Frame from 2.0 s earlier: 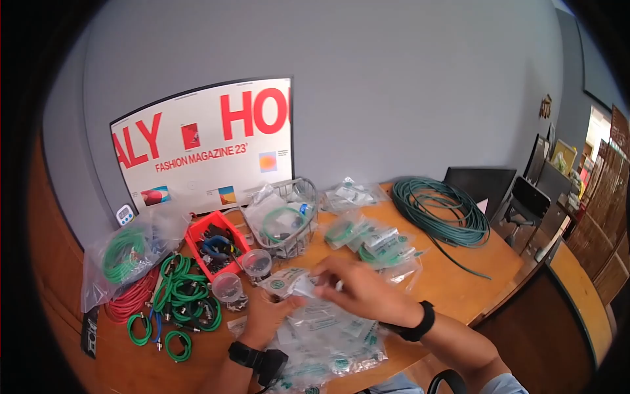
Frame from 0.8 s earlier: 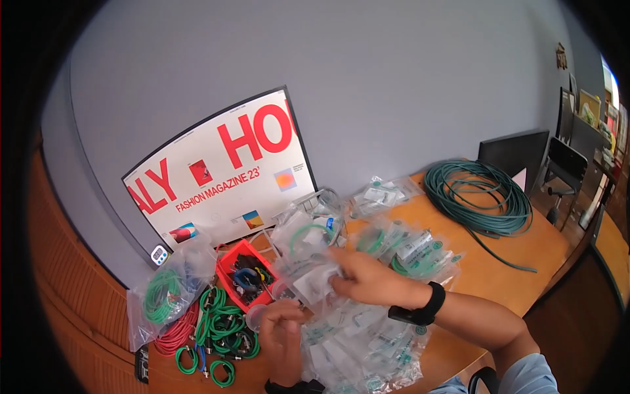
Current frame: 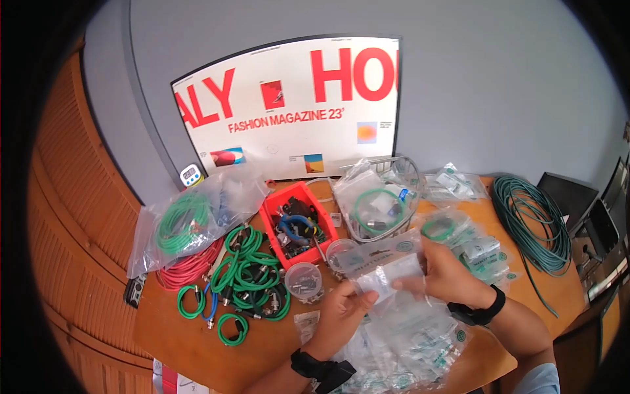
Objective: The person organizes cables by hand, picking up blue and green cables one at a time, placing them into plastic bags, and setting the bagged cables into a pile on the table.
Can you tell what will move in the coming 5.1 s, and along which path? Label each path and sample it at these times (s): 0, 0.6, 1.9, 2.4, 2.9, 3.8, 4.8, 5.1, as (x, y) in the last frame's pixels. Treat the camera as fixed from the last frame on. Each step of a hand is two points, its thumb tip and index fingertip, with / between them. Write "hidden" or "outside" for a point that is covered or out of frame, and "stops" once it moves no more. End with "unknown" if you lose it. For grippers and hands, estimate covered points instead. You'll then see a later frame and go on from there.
clear plastic bag with green print: (386, 271) hidden (379, 272) (386, 272) (381, 275) (376, 272) (365, 272) (357, 270)
coiled green cable: hidden hidden (436, 279) (418, 288) (395, 292) (396, 290) (372, 297) (364, 290)
left hand: (371, 294)/(376, 283) (368, 293)/(373, 290) (363, 284)/(374, 279) (370, 287)/(374, 275) (365, 284)/(378, 278) (356, 278)/(381, 272) (351, 278)/(380, 272) (352, 283)/(381, 272)
right hand: (399, 285)/(395, 253) (265, 260)/(261, 255) (442, 266)/(441, 268) (418, 281)/(425, 277) (408, 279)/(406, 264) (400, 271)/(398, 265) (393, 300)/(374, 281) (390, 287)/(383, 270)

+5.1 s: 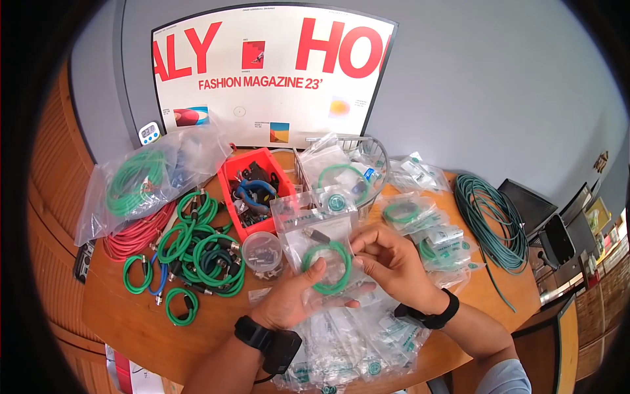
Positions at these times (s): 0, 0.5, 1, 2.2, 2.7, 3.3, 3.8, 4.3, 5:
clear plastic bag with green print: (321, 244) (323, 243) (325, 249) (406, 200) (404, 206) stops
coiled green cable: (327, 267) (324, 272) (327, 279) (399, 208) stops
clear plastic bag with white label: hidden hidden hidden (400, 295) (381, 292) (401, 277) (374, 265) (371, 274) (369, 287)
left hand: (320, 255)/(347, 247) (321, 253)/(350, 252) (325, 257)/(347, 255) (353, 287)/(365, 276) (336, 266)/(350, 284) (349, 280)/(352, 293) (355, 286)/(360, 271) (361, 295)/(359, 272) (350, 280)/(349, 276)
right hand: (358, 264)/(353, 244) (386, 236)/(392, 197) (357, 275)/(357, 237) (430, 186)/(427, 168) (394, 304)/(399, 270) (436, 275)/(434, 249) (410, 285)/(403, 270) (395, 287)/(391, 258) (401, 281)/(397, 235)

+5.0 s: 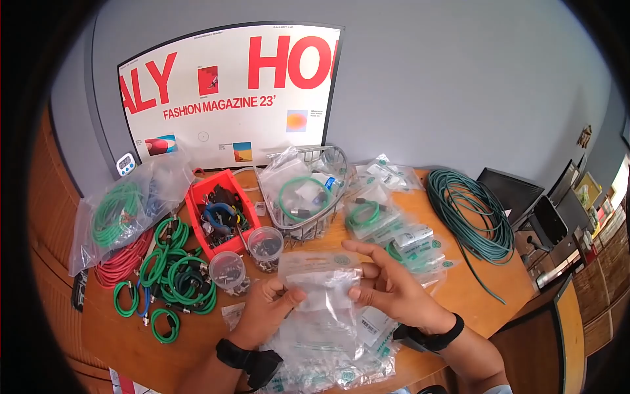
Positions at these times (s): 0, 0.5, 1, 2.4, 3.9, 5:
clear plastic bag with white label: (320, 298) (328, 295) (341, 287) (314, 310) (318, 308) (325, 292)
coiled green cable: hidden hidden (187, 280) (175, 285) (378, 318) (341, 292)
left hand: (307, 292)/(309, 287) (311, 294)/(313, 295) (286, 284)/(302, 271) (303, 282)/(312, 293) (298, 282)/(302, 290) (317, 299)/(318, 278)
right hand: (353, 291)/(348, 244) (348, 303)/(340, 242) (342, 281)/(333, 258) (182, 273)/(171, 256) (383, 306)/(381, 292) (357, 281)/(360, 251)

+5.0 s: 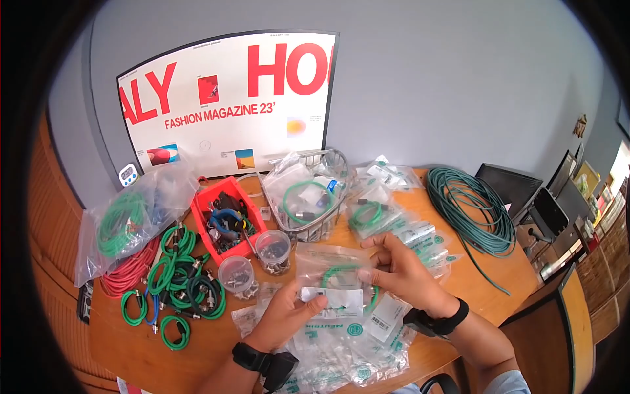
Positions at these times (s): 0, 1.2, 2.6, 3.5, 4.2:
clear plastic bag with white label: (334, 291) (322, 287) (382, 212) (375, 218) (375, 218)
coiled green cable: (349, 290) (314, 276) (373, 207) (368, 212) (368, 212)
clear plastic bag with barcode label: (382, 323) (382, 323) (382, 323) (396, 312) (355, 332)
left hand: (326, 297)/(326, 277) (323, 298)/(327, 276) (332, 313)/(343, 298) (310, 290)/(319, 298) (315, 315)/(312, 308)
right hand: (364, 278)/(365, 249) (361, 269)/(355, 244) (388, 203)/(390, 193) (401, 293)/(400, 277) (369, 308)/(376, 300)

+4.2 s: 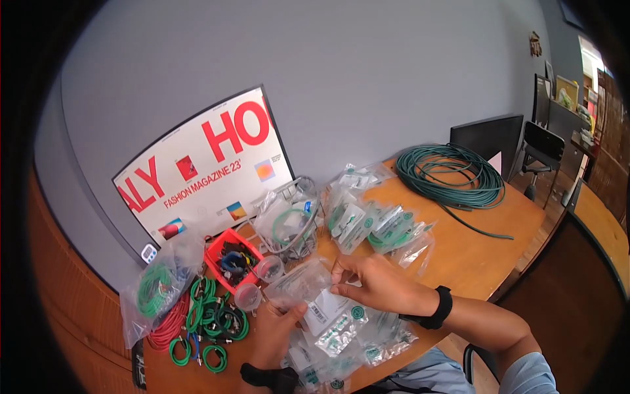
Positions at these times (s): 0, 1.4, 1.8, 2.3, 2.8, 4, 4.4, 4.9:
clear plastic bag with barcode label: (317, 305) (274, 339) (262, 320) (277, 303) (266, 302) (273, 305) (300, 310) (327, 245)
coiled dark teal cable: (228, 323) (227, 320) (218, 275) (312, 257) (279, 288) (284, 310) (296, 312) (329, 251)
left hand: (304, 307)/(304, 304) (291, 349)/(296, 335) (266, 315)/(272, 304) (269, 310)/(270, 298) (264, 303)/(269, 284) (280, 317)/(282, 295) (296, 326)/(293, 308) (290, 326)/(298, 310)
right hand: (338, 289)/(343, 281) (220, 309)/(210, 306) (217, 261)/(208, 251) (311, 243)/(307, 231) (284, 282)/(281, 273) (287, 310)/(299, 298) (313, 304)/(311, 284) (351, 244)/(350, 241)

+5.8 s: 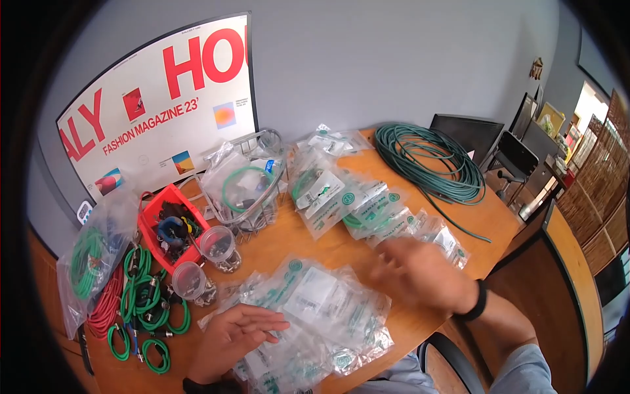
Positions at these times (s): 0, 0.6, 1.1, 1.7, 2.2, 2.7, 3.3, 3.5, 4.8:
empty clear plastic bag: (320, 294) (313, 302) (328, 269) (268, 306) (259, 311) (263, 311) (234, 316) (231, 292) (241, 312)
left hand: (265, 332)/(272, 315) (268, 334)/(276, 321) (266, 331)/(272, 313) (264, 342)/(257, 299) (268, 334)/(266, 308) (245, 320)/(241, 302) (248, 319)/(233, 286) (237, 315)/(232, 309) (241, 314)/(248, 290)
right hand: (382, 273)/(382, 256) (346, 291)/(353, 267) (355, 258)/(363, 242) (299, 290)/(316, 284) (280, 319)/(286, 288) (295, 299)/(260, 284) (276, 287)/(282, 282) (281, 307)/(276, 302) (261, 305)/(248, 263)

